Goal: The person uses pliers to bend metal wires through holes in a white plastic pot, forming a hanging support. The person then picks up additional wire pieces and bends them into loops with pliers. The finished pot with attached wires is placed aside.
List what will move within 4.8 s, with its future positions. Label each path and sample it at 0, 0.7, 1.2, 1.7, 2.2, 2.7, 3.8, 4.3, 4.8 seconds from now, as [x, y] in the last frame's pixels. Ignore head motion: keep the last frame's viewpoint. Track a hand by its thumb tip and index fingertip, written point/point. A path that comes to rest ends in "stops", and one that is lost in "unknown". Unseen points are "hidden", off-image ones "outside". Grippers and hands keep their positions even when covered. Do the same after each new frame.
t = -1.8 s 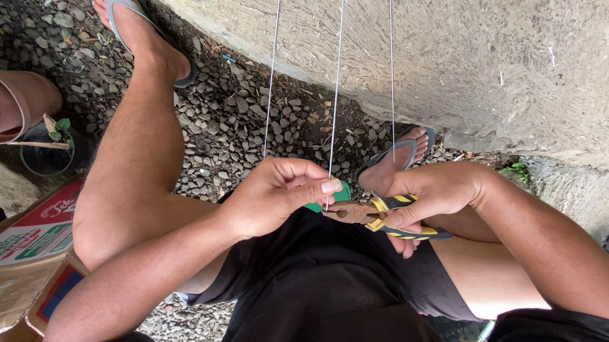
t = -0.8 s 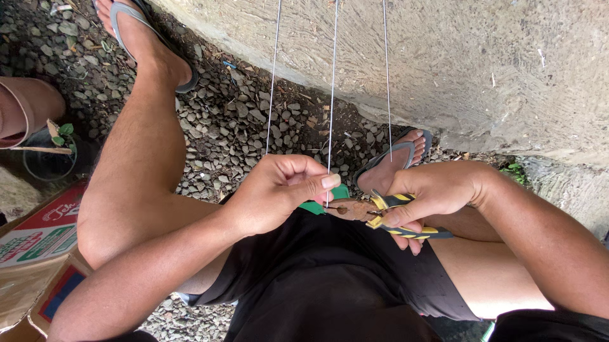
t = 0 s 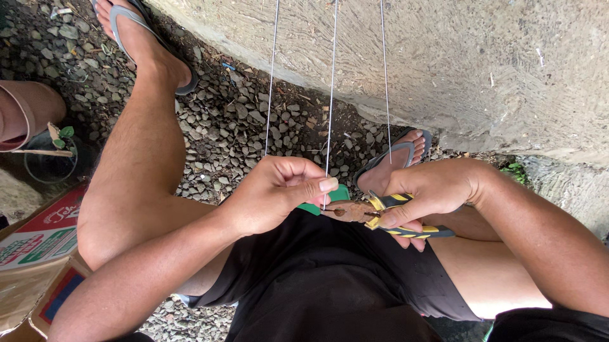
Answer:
yellow and black pliers: [377, 213] [371, 205] [369, 203] [471, 63] [493, 48] [493, 48] [493, 48] [491, 47] [533, 80]
three-strand metal wire hanger: [331, 95] [335, 95] [334, 94] [322, 89] [313, 84] [303, 84] [332, 75] [306, 76] [317, 80]
left hand: [329, 185]/[333, 189] [328, 182]/[331, 186] [326, 178]/[330, 182] [315, 173]/[328, 172] [307, 173]/[322, 173] [303, 174]/[318, 173] [317, 145]/[329, 138] [314, 158]/[331, 141] [323, 166]/[339, 152]
right hand: [381, 226]/[415, 236] [371, 235]/[389, 223] [369, 230]/[389, 213] [439, 80]/[467, 83] [384, 131]/[408, 120] [305, 102]/[263, 109] [327, 136]/[326, 140] [451, 50]/[489, 51] [515, 88]/[499, 95]

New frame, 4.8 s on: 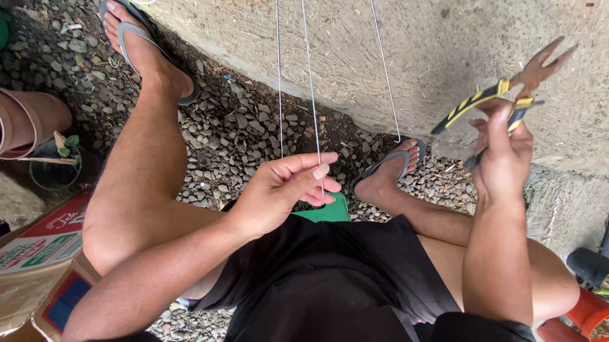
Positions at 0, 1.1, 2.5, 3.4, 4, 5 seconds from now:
yellow and black pliers: [514, 91] [377, 200] [376, 200] [370, 202] [367, 199] [370, 211]
three-strand metal wire hanger: [312, 91] [315, 107] [314, 102] [315, 103] [317, 101] [307, 106]
left hand: [318, 172]/[334, 160] [323, 181]/[334, 180] [322, 182]/[330, 184] [319, 183]/[327, 182] [316, 182]/[324, 174] [311, 184]/[319, 177]
right hand: [499, 98]/[485, 105] [393, 230]/[388, 213] [382, 229]/[391, 205] [401, 206]/[374, 180] [382, 192]/[378, 172] [376, 229]/[381, 235]

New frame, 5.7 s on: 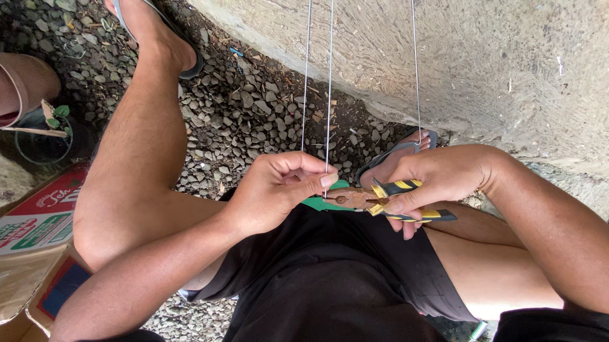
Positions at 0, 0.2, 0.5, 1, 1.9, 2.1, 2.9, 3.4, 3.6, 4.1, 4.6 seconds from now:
yellow and black pliers: [379, 201] [380, 202] [379, 202] [377, 203] [373, 192] [373, 190] [537, 36] [532, 44] stops
three-strand metal wire hanger: [329, 91] [330, 92] [330, 91] [329, 91] [332, 87] [332, 85] [321, 77] [349, 57] [358, 44] [372, 20] outside
left hand: [327, 181]/[334, 176] [328, 183]/[333, 179] [327, 182]/[333, 179] [326, 180]/[332, 178] [326, 174]/[332, 169] [326, 173]/[332, 168] [315, 172]/[330, 165] [345, 160]/[356, 153] [345, 148]/[347, 132] [36, 250]/[30, 231] [139, 236]/[115, 196]
right hand: [386, 211]/[393, 225] [383, 210]/[394, 223] [384, 219]/[385, 218] [382, 221]/[390, 223] [373, 220]/[374, 201] [374, 218]/[374, 200] [493, 39]/[532, 44] [353, 147]/[339, 134] [352, 128]/[341, 121] [371, 108]/[351, 103] [387, 101]/[361, 93]

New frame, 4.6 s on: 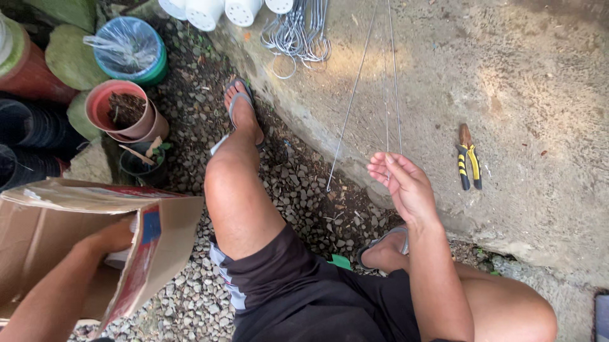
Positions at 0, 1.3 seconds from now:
white plastic pot: [120, 256] [7, 253]
left hand: [182, 231]/[175, 202] [79, 231]/[71, 224]

